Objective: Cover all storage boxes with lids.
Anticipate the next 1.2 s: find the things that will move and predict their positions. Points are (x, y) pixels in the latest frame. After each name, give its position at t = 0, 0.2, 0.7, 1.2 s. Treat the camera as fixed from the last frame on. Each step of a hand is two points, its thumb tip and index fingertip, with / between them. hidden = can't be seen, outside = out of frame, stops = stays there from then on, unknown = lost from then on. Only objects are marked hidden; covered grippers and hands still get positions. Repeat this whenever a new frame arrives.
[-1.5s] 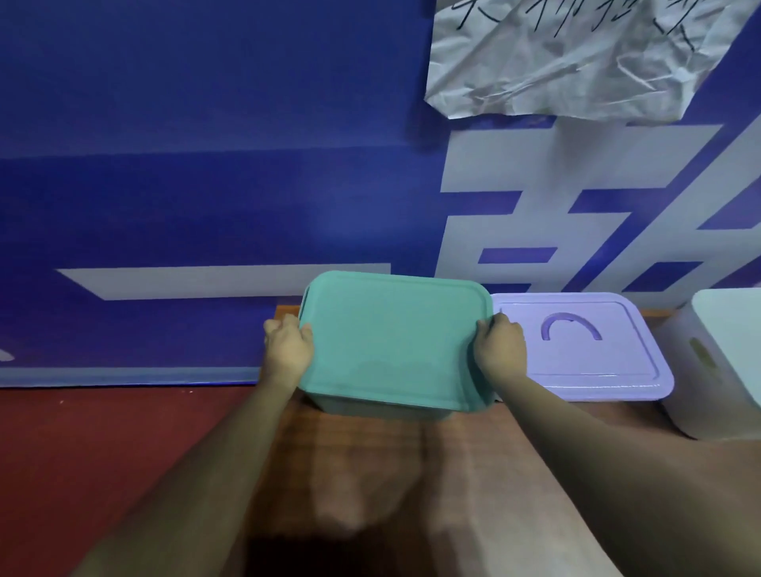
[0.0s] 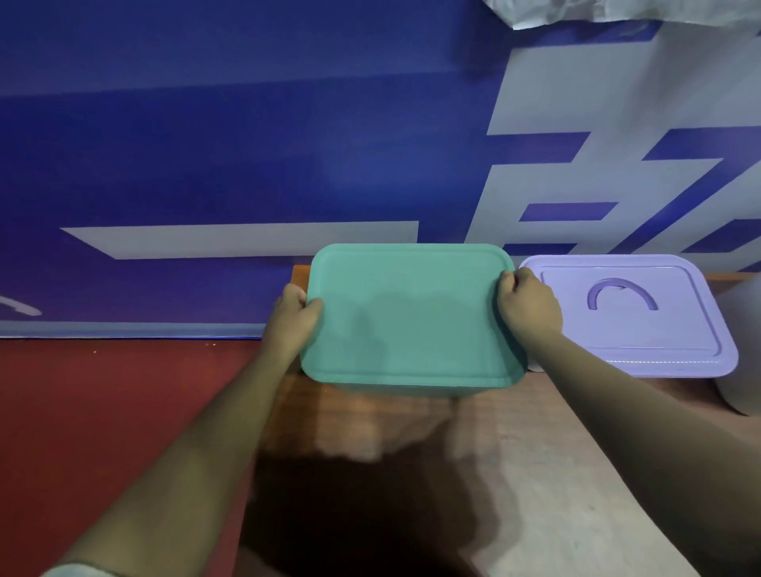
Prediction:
left hand: (314, 300)/(306, 306) (333, 267)/(320, 249) (336, 260)/(325, 251) (333, 281)/(312, 273)
right hand: (513, 272)/(512, 287) (499, 250)/(500, 244) (496, 248)/(495, 264) (503, 267)/(524, 256)

